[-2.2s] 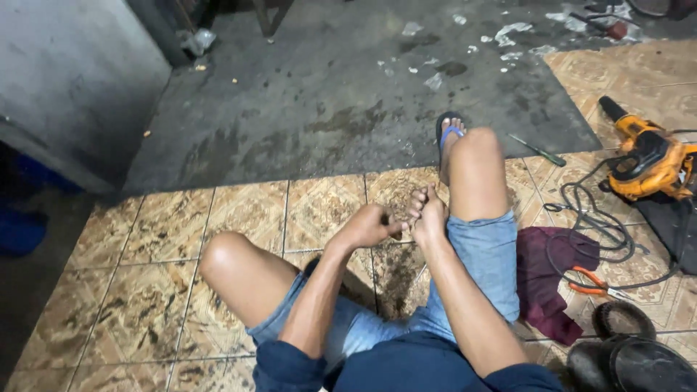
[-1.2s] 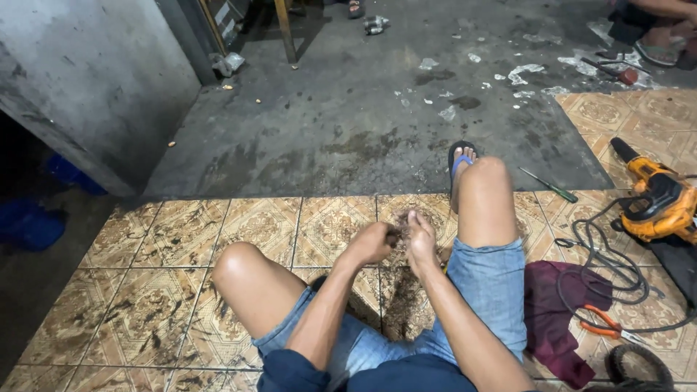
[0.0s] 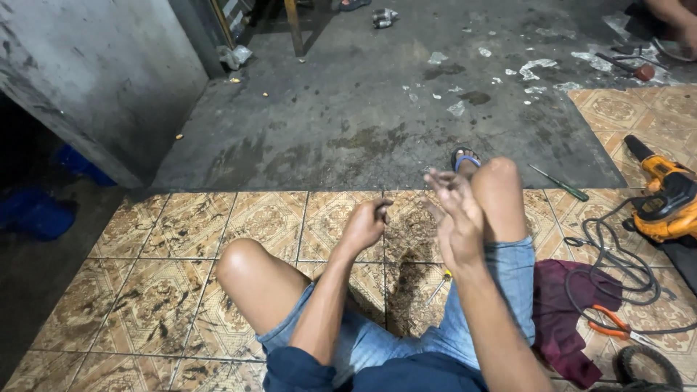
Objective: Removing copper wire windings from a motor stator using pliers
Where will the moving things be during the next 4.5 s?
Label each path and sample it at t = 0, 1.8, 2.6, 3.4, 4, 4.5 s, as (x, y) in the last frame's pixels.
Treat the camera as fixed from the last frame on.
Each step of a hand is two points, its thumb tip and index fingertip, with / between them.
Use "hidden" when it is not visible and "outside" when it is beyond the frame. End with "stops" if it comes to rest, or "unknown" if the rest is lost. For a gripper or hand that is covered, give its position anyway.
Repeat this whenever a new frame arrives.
small dark stator piece with copper wire windings: (380, 213) (385, 216) (389, 223) (405, 226) (409, 234) (416, 232)
left hand: (384, 215)/(393, 211) (386, 216)/(398, 205) (382, 232)/(394, 209) (405, 235)/(414, 224) (417, 228)/(414, 203) (422, 223)/(420, 214)

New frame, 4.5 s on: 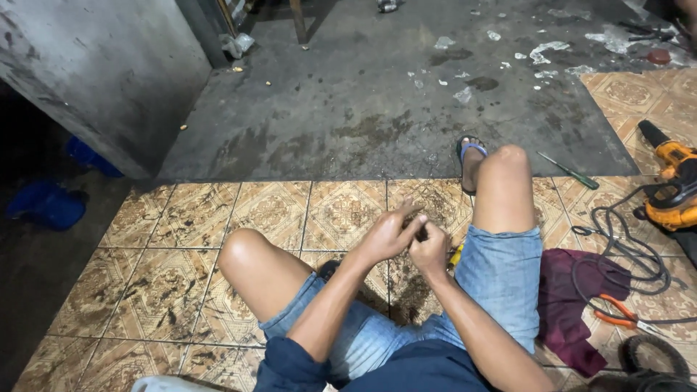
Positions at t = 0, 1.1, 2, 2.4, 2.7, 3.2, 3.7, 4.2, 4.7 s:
small dark stator piece with copper wire windings: (418, 230) (375, 205) (390, 229) (390, 236) (389, 233) (389, 229) (390, 230) (376, 223) (376, 210)
left hand: (423, 222)/(422, 212) (388, 193)/(381, 200) (386, 196)/(396, 203) (399, 195)/(400, 204) (384, 198)/(401, 213) (383, 191)/(402, 206) (376, 199)/(396, 217) (354, 186)/(377, 210) (390, 208)/(384, 228)
right hand: (411, 229)/(412, 233) (425, 214)/(413, 235) (390, 240)/(393, 269) (390, 248)/(392, 268) (389, 246)/(391, 265) (396, 236)/(394, 264) (389, 245)/(391, 266) (387, 243)/(386, 261) (411, 222)/(420, 212)

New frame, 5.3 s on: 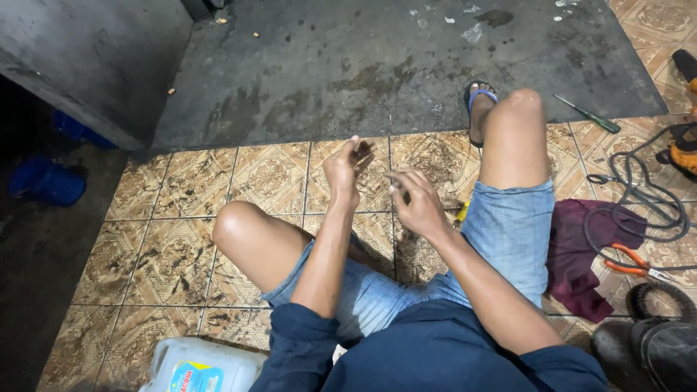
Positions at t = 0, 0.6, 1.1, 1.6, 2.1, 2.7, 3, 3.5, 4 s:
small dark stator piece with copper wire windings: (358, 156) (348, 166) (373, 153) (383, 156) (395, 171) (371, 166) (390, 181) (387, 177) (368, 176)
left hand: (353, 141)/(363, 148) (329, 141)/(339, 164) (363, 130)/(380, 144) (370, 137)/(381, 147) (384, 146)/(400, 157) (370, 151)/(378, 169) (396, 174)/(396, 194) (396, 174)/(391, 195) (370, 147)/(365, 175)
right hand: (392, 187)/(387, 177) (380, 200)/(381, 177) (395, 185)/(395, 193) (408, 180)/(406, 190) (399, 185)/(402, 166) (405, 185)/(414, 162) (420, 179)/(425, 158) (420, 177)/(425, 156) (413, 174)/(410, 176)

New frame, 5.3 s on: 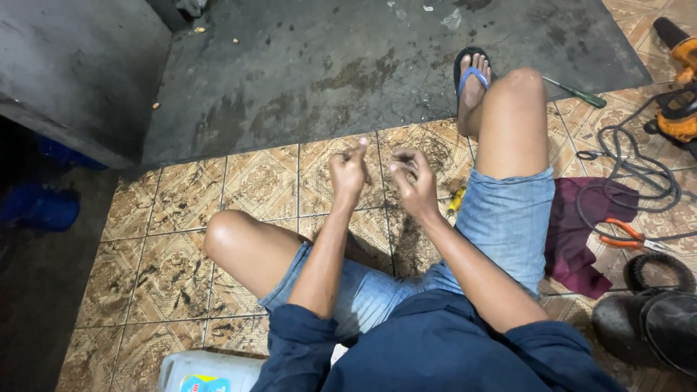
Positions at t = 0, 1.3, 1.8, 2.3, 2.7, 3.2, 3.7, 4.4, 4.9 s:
small dark stator piece with copper wire windings: (355, 161) (386, 180) (396, 173) (390, 159) (333, 153) (325, 147) (381, 174) (389, 170) (409, 167)
left hand: (366, 145)/(369, 168) (394, 181)/(382, 189) (407, 182)/(396, 190) (389, 149)/(393, 171) (314, 124)/(335, 141) (320, 127)/(335, 145) (401, 181)/(385, 181) (408, 173)/(402, 179) (408, 182)/(406, 184)
right hand: (389, 167)/(392, 155) (402, 164)/(387, 147) (399, 153)/(393, 162) (404, 145)/(396, 146) (374, 196)/(377, 191) (383, 188)/(381, 179) (406, 164)/(404, 165) (416, 158)/(413, 153) (423, 152)/(431, 152)

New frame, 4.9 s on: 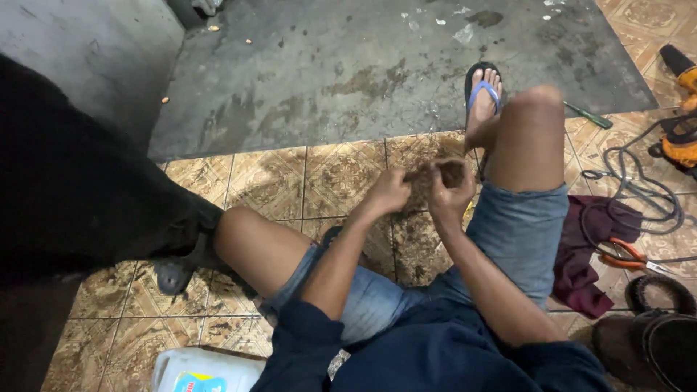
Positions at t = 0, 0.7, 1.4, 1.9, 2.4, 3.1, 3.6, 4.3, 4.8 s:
small dark stator piece with copper wire windings: (415, 176) (400, 170) (360, 149) (340, 148) (335, 147) (348, 159) (356, 164) (351, 165) (342, 157)
left hand: (412, 191)/(410, 193) (402, 174)/(408, 168) (369, 136)/(377, 147) (346, 131)/(356, 140) (340, 134)/(351, 143) (343, 140)/(354, 145) (350, 146)/(361, 151) (342, 146)/(348, 153) (342, 142)/(348, 146)
right hand: (430, 162)/(438, 162) (418, 162)/(426, 158) (412, 169)/(405, 181) (400, 174)/(396, 168) (407, 170)/(414, 176) (395, 177)/(401, 183) (394, 179)/(391, 183) (389, 189)/(386, 183) (402, 185)/(389, 186)

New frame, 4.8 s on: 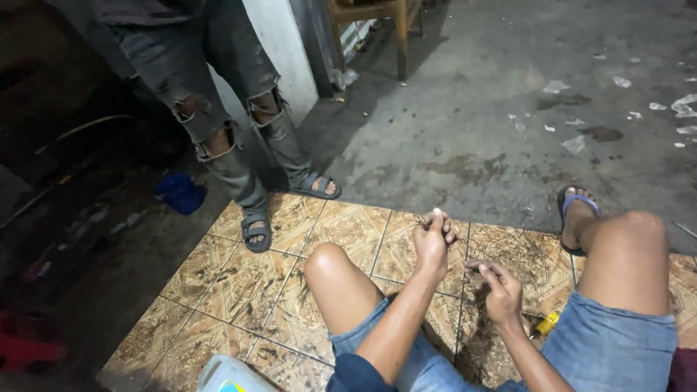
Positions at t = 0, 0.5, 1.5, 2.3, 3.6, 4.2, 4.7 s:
small dark stator piece with copper wire windings: (435, 225) (421, 223) (447, 230) (459, 243) (422, 223) (446, 230) (452, 234)
left hand: (438, 212)/(442, 217) (427, 209)/(435, 215) (456, 214)/(461, 233) (475, 249)/(472, 247) (422, 209)/(426, 217) (458, 223)/(460, 232) (477, 237)/(473, 235)
right hand: (486, 268)/(473, 265) (501, 265)/(491, 267) (488, 265)/(478, 276) (488, 269)/(478, 274) (497, 265)/(487, 270) (497, 264)/(493, 260) (493, 268)/(486, 264)

